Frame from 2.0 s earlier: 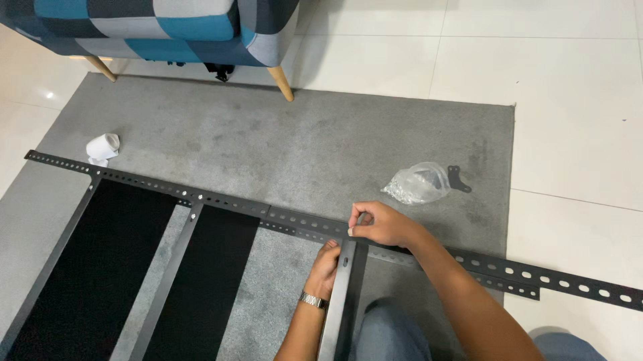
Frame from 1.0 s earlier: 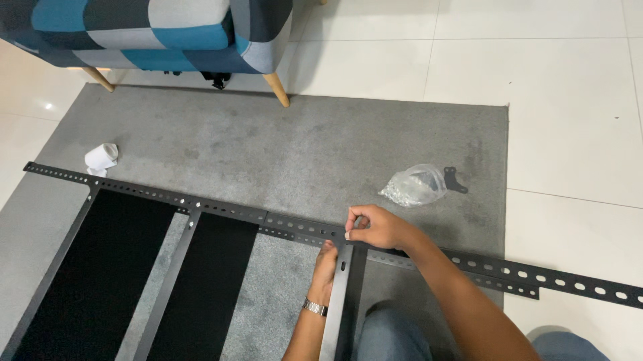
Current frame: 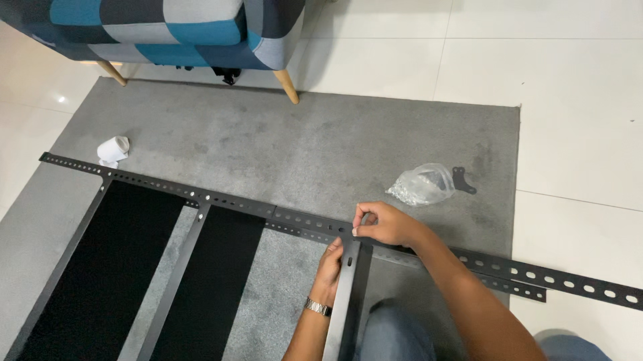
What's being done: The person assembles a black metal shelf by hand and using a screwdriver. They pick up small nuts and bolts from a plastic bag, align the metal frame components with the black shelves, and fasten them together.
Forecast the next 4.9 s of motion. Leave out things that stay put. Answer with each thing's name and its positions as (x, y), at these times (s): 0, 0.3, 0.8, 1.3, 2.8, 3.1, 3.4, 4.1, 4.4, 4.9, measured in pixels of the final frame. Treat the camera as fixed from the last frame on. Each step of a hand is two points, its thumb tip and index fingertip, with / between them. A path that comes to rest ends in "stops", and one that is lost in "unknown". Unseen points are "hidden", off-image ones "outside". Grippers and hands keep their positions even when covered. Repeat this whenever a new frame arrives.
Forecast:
silver bolt: (355, 232) (354, 231) (353, 232) (354, 232) (356, 225) (360, 218) (362, 219) (364, 232) stops
left hand: (355, 242)/(355, 234) (354, 240)/(355, 240) (355, 241)/(357, 242) (356, 246)/(356, 243) (358, 241)/(346, 229) (363, 232)/(354, 224) (363, 234)/(357, 224) (370, 242)/(365, 245) (359, 244)/(355, 246) (360, 245)/(359, 247)
right hand: (353, 232)/(359, 229) (350, 233)/(356, 229) (352, 235)/(357, 230) (349, 234)/(355, 230) (357, 230)/(356, 222) (358, 222)/(361, 215) (364, 225)/(364, 217) (365, 237)/(368, 229) stops

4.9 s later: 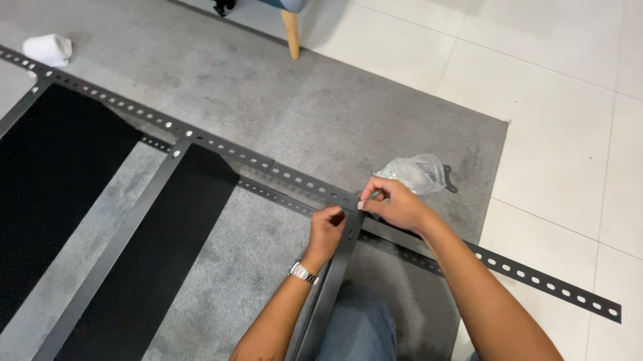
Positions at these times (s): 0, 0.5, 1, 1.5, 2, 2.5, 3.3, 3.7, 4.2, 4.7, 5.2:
small silver nut: hidden hidden hidden hidden hidden hidden hidden hidden hidden (414, 168) (435, 160)
left hand: (351, 219)/(351, 221) (354, 220)/(343, 230) (353, 219)/(348, 223) (358, 223)/(351, 227) (361, 220)/(362, 207) (350, 219)/(340, 231) (337, 220)/(338, 219) (340, 219)/(332, 217) (339, 218)/(325, 213) (342, 217)/(329, 212) (344, 214)/(331, 210)
right hand: (363, 208)/(366, 201) (357, 205)/(362, 202) (354, 205)/(360, 202) (358, 202)/(362, 200) (356, 202)/(361, 200) (356, 202)/(363, 203) (420, 175)/(421, 177) (406, 188)/(409, 188) (400, 182)/(401, 187) (413, 171)/(411, 172) (437, 158)/(427, 156)

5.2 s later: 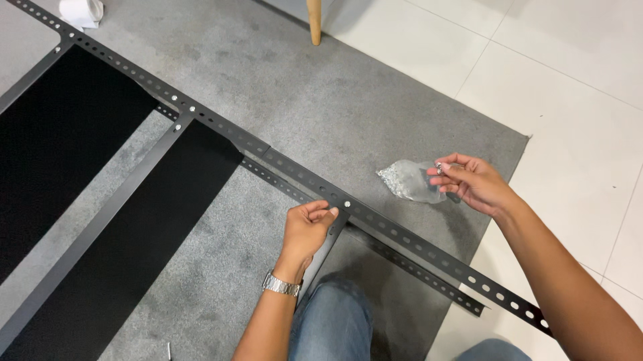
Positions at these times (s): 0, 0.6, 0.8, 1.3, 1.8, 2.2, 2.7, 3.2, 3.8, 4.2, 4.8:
silver bolt: hidden hidden hidden hidden hidden hidden hidden hidden (420, 203) (338, 214) (329, 223)
small silver nut: (439, 168) (370, 214) stops
left hand: (338, 210)/(327, 205) (335, 214)/(324, 208) (334, 216)/(324, 210) (331, 214)/(321, 209) (332, 216)/(326, 210) (330, 214)/(327, 213) (332, 215)/(330, 219) (331, 215)/(331, 219) (333, 210)/(299, 225) (329, 221)/(330, 218) (331, 216)/(332, 221)
right hand: (443, 166)/(433, 162) (385, 211)/(379, 205) (425, 181)/(423, 179) (397, 183)/(397, 183) (396, 185)/(393, 182) (392, 188)/(393, 188) (390, 188)/(392, 188) (392, 188)/(400, 188) (422, 206)/(420, 198) (336, 219)/(338, 216) (337, 242)/(332, 239)

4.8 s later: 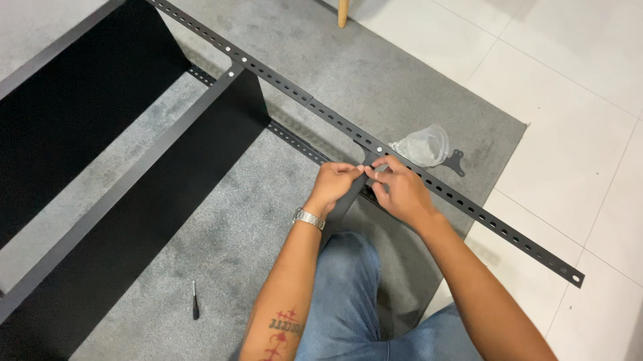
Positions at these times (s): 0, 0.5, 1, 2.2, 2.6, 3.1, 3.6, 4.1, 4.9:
small silver nut: (386, 181) (386, 181) hidden (346, 169) (356, 169) hidden hidden hidden hidden
left hand: (363, 169)/(362, 174) (355, 176)/(354, 180) (354, 173)/(351, 178) (348, 164)/(346, 160) (359, 169)/(361, 165) (364, 171)/(365, 159) (365, 177)/(367, 166) stops
right hand: (375, 181)/(370, 181) (383, 207)/(380, 206) (377, 189)/(382, 194) (376, 171)/(369, 165) (378, 183)/(372, 177) (385, 190)/(370, 171) stops

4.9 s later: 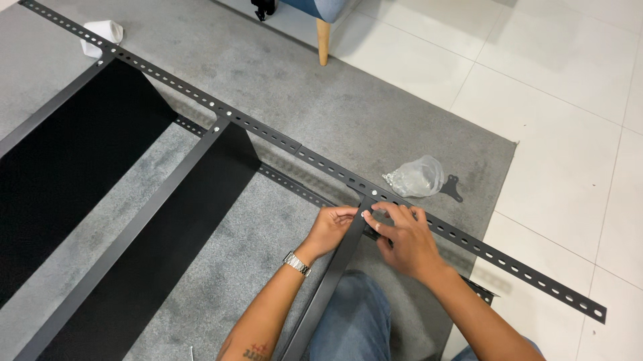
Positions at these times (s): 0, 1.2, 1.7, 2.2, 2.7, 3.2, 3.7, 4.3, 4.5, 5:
left hand: (361, 222)/(367, 209) (360, 222)/(368, 214) (358, 224)/(358, 212) (360, 219)/(362, 208) (362, 220)/(368, 212) (361, 223)/(369, 214) (363, 222)/(370, 213) (353, 215)/(359, 206) (351, 204)/(359, 210) (349, 201)/(361, 212)

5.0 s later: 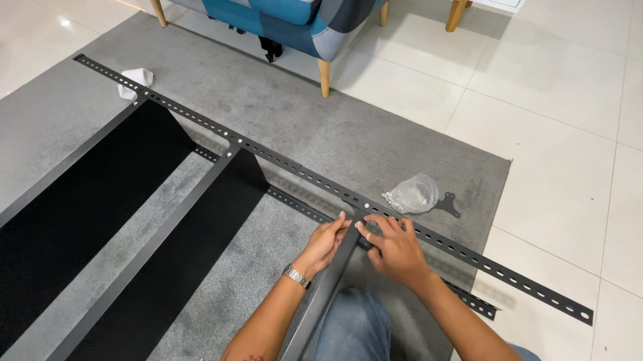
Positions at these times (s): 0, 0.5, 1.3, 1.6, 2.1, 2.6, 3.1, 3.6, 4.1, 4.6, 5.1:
silver bolt: (358, 225) (358, 223) (358, 223) (358, 224) (359, 224) (359, 224) (359, 226) (358, 225) (359, 226) (356, 227) (357, 259)
left hand: (345, 214)/(356, 224) (331, 217)/(348, 224) (330, 216)/(351, 225) (358, 228)/(361, 221) (363, 233)/(366, 221) (359, 231)/(363, 222) (358, 231)/(364, 223) (354, 229)/(358, 223) (355, 235)/(356, 223) (341, 239)/(343, 228) (297, 291)/(281, 257)
right hand: (376, 246)/(358, 227) (377, 245)/(358, 227) (376, 246)/(358, 227) (376, 247)/(359, 230) (376, 246)/(361, 232) (376, 247)/(361, 228) (375, 250)/(361, 229) (376, 250)/(358, 227) (377, 252)/(359, 227) (375, 240)/(361, 225) (422, 207)/(425, 210)

